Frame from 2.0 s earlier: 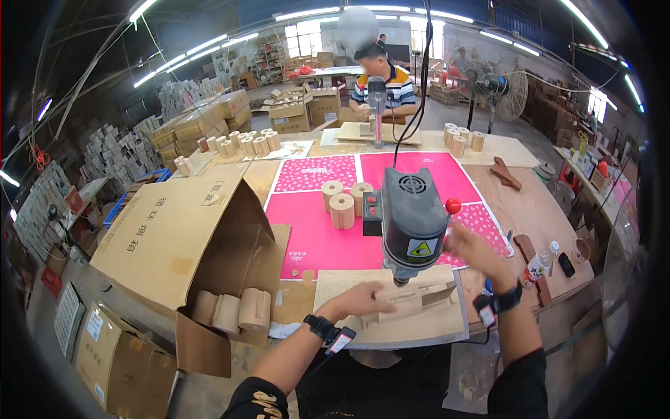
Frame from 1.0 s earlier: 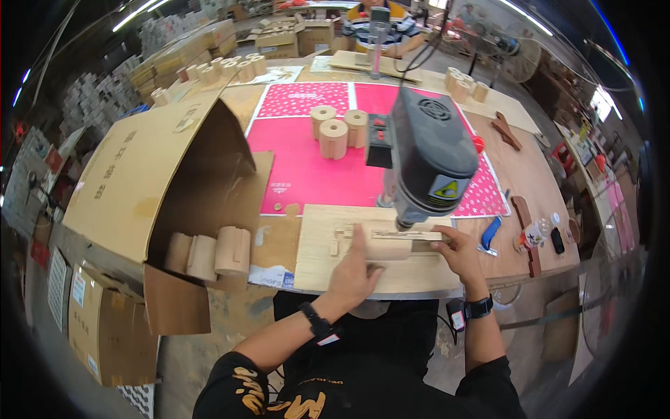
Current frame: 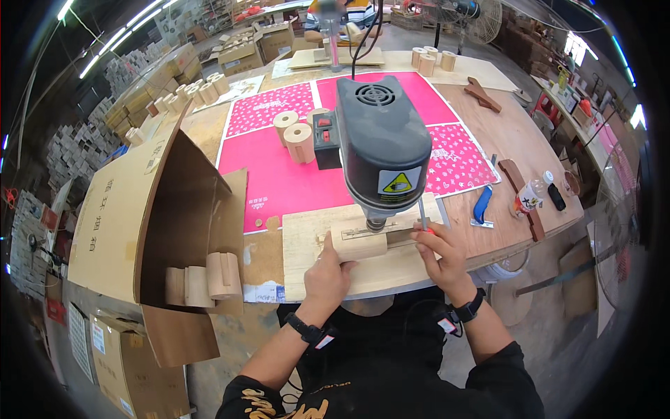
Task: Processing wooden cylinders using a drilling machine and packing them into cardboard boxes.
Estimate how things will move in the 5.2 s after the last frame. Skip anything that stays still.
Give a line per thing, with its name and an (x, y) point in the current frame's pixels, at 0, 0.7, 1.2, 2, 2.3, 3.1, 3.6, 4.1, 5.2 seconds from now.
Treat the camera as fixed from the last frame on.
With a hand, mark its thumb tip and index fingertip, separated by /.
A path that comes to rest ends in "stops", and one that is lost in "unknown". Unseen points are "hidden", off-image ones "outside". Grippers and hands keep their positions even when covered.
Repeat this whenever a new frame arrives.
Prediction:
wooden cylinder with centre hole: (359, 240) (379, 239) (378, 236) (311, 257) (332, 259) (362, 240) (360, 241) (359, 240) (380, 240)
drill press lever with red knob: (427, 237) (443, 238) (439, 131) (435, 121) (435, 121) (435, 121) (452, 177) (448, 218) (435, 121)
thin wooden guide jig: (381, 228) (381, 228) (381, 228) (395, 247) (395, 245) (378, 230) stops
left hand: (353, 264)/(327, 232) (372, 259)/(344, 228) (375, 244)/(340, 198) (298, 278)/(293, 242) (320, 283)/(325, 252) (357, 265)/(326, 228) (354, 264)/(326, 229) (354, 263)/(327, 229) (375, 251)/(350, 216)
right hand: (419, 242)/(417, 237) (427, 234)/(430, 229) (449, 139)/(437, 148) (433, 253)/(434, 239) (431, 244)/(431, 230) (417, 233)/(421, 208) (454, 159)/(444, 179) (443, 211)/(440, 199) (428, 168)/(424, 157)

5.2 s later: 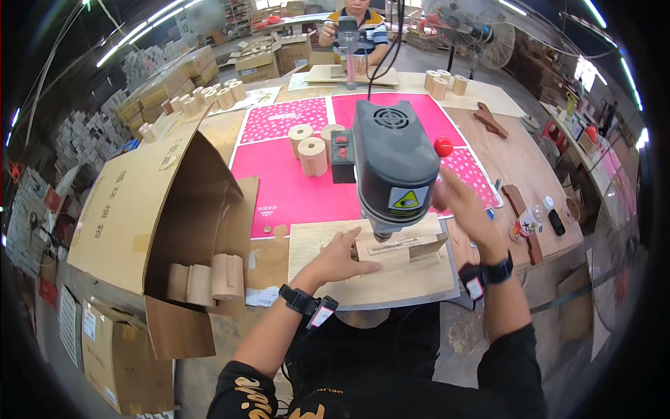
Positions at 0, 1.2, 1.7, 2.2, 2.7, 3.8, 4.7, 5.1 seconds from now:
wooden cylinder with centre hole: (383, 255) (303, 184) (318, 139) stops
wooden cylinder with centre hole: (227, 277) (227, 277) (227, 277) (232, 264) (337, 263) (375, 251) (366, 253) (370, 253)
drill press lever with red knob: (443, 147) (443, 147) (443, 147) (443, 147) (443, 147) (443, 147) (435, 257) (451, 167)
thin wooden guide jig: (405, 244) (397, 252) (400, 249) (399, 252) (396, 254) (395, 243) stops
left hand: (378, 264)/(356, 230) (313, 187)/(292, 170) (322, 186)/(308, 164) (244, 281)/(216, 247) (329, 280)/(337, 241) (375, 272)/(340, 242) (359, 275)/(337, 242) (364, 273)/(340, 242)
right hand: (434, 188)/(430, 178) (432, 264)/(435, 248) (438, 264)/(437, 246) (438, 260)/(439, 245) (428, 257)/(429, 243) (425, 252)/(426, 233) (427, 252)/(427, 251) (451, 162)/(444, 167)

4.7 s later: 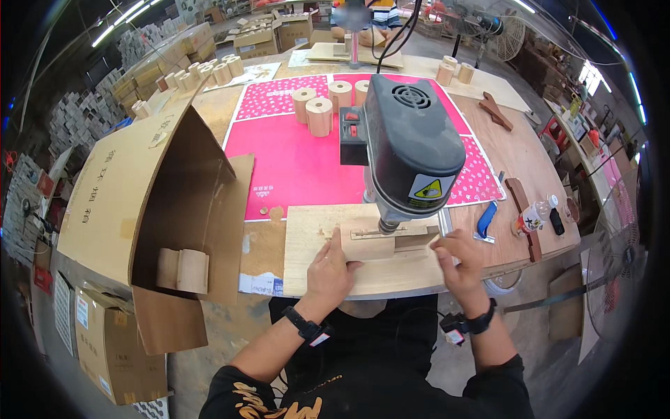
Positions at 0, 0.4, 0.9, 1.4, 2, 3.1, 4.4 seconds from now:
wooden cylinder with centre hole: (367, 240) (372, 240) (386, 241) (383, 252) (341, 251) (371, 241) (380, 241)
drill press lever with red knob: (447, 251) (471, 156) (440, 245) (465, 130) (465, 130) (465, 130) (457, 129)
left hand: (359, 263)/(338, 228) (365, 261)/(340, 228) (378, 262)/(357, 227) (380, 267)/(370, 249) (323, 269)/(327, 236) (374, 264)/(334, 226) (370, 262)/(346, 227)
right hand: (435, 244)/(435, 243) (470, 150)/(459, 155) (428, 246)/(428, 241) (429, 213)/(428, 199) (426, 245)/(428, 229) (423, 240)/(423, 223) (462, 140)/(457, 143)

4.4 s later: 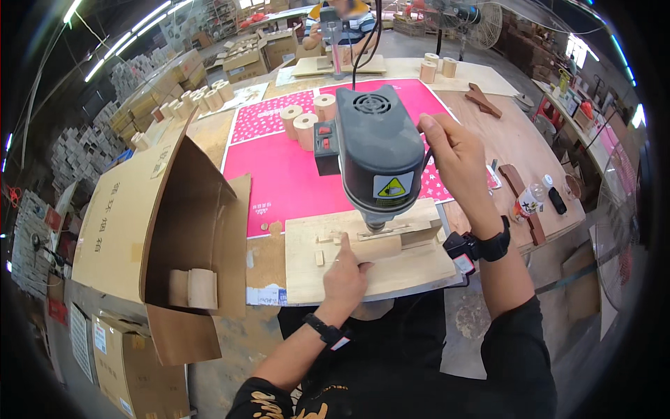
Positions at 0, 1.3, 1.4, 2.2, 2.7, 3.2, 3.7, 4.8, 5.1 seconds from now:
wooden cylinder with centre hole: (375, 243) (328, 251) (330, 251) (364, 243) (365, 243) (380, 243) (383, 243) (331, 260) (296, 223)
drill press lever with red knob: (429, 126) (441, 127) (441, 127) (441, 127) (438, 243) (431, 122) (427, 241) (433, 127) (433, 127)
thin wooden guide jig: (395, 230) (393, 237) (393, 237) (392, 232) (392, 232) (392, 232) (392, 232) (395, 247) (392, 239)
left hand: (369, 265)/(341, 234) (313, 272)/(310, 239) (315, 272)/(314, 240) (363, 267)/(329, 233) (362, 270)/(331, 235) (379, 263)/(347, 229) (382, 263)/(350, 229) (315, 281)/(322, 254) (303, 237)/(272, 208)
right hand: (433, 135)/(431, 139) (423, 243)/(424, 228) (421, 242)/(422, 226) (429, 188)/(423, 178) (425, 242)/(426, 240) (432, 119)/(427, 129) (414, 241)/(416, 236) (418, 245)/(419, 233) (423, 245)/(425, 231)

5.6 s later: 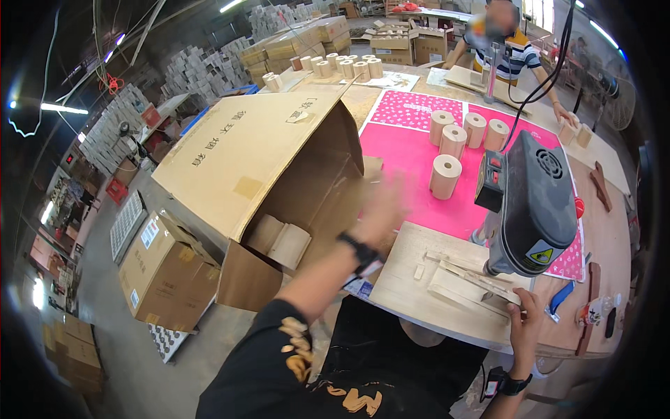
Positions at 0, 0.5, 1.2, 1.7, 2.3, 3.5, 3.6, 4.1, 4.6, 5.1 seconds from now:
wooden cylinder with centre hole: (290, 245) (329, 238) (434, 278) (455, 283) (461, 284) (475, 284) (475, 285) (461, 275) (476, 290) (426, 281)
drill press lever with red knob: (578, 207) (578, 207) (578, 207) hidden hidden (576, 251) (542, 311) (557, 286) (576, 209) (576, 209)
thin wooden guide jig: (490, 288) (490, 279) (486, 286) (496, 275) (492, 279) (496, 279) (496, 279) (496, 279) (496, 279) (479, 295)
left hand: (406, 209)/(402, 173) (336, 257)/(327, 223) (421, 296)/(443, 277) (445, 298)/(441, 255) (437, 294)/(439, 269) (447, 292)/(447, 270) (446, 293)/(447, 271) (438, 290)/(437, 275) (462, 290)/(464, 258) (402, 301)/(414, 265)
right hand: (511, 309)/(516, 293) (523, 299)/(525, 282) (509, 306)/(513, 292) (512, 295)/(521, 278) (518, 288)/(519, 279) (564, 236)/(563, 234) (531, 292)/(538, 290) (534, 277)/(536, 277) (527, 260)/(535, 233) (505, 310)/(511, 297)

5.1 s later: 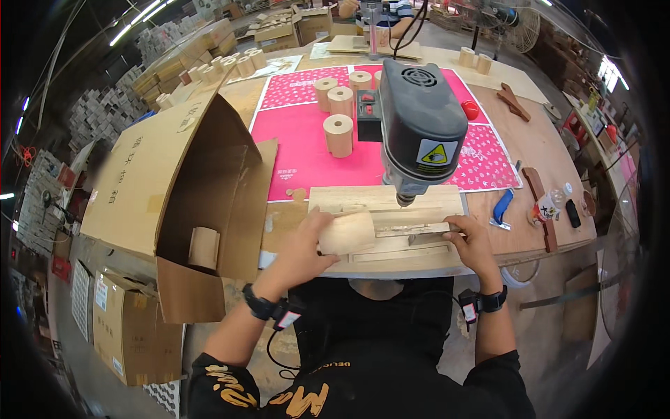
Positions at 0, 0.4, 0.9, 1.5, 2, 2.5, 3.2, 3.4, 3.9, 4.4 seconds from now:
wooden cylinder with centre hole: (347, 233) (357, 229) (378, 232) (374, 225) (366, 221) (402, 223) (401, 218) (390, 219) (344, 231) (388, 227)
drill press lever with red knob: (469, 110) (469, 110) (469, 110) (469, 110) (466, 222) (464, 101) (472, 131) (469, 109) stops
thin wooden guide jig: (412, 230) (420, 224) (416, 222) (430, 208) (430, 208) (430, 208) (430, 208) (430, 208) (429, 226) (410, 216)
left hand: (335, 262)/(331, 224) (340, 255)/(344, 225) (363, 255)/(355, 216) (365, 245)/(349, 219) (358, 242)/(351, 218) (386, 241)/(372, 215) (397, 238)/(378, 211) (379, 235)/(371, 204) (328, 246)/(335, 213) (378, 252)/(356, 211)
right hand: (445, 236)/(446, 221) (451, 229)/(451, 215) (448, 230)/(447, 217) (468, 159)/(457, 150) (439, 225)/(440, 216) (457, 102)/(457, 111) (467, 138)/(464, 125) (438, 177)/(437, 159) (441, 235)/(444, 219) (435, 226)/(439, 211)

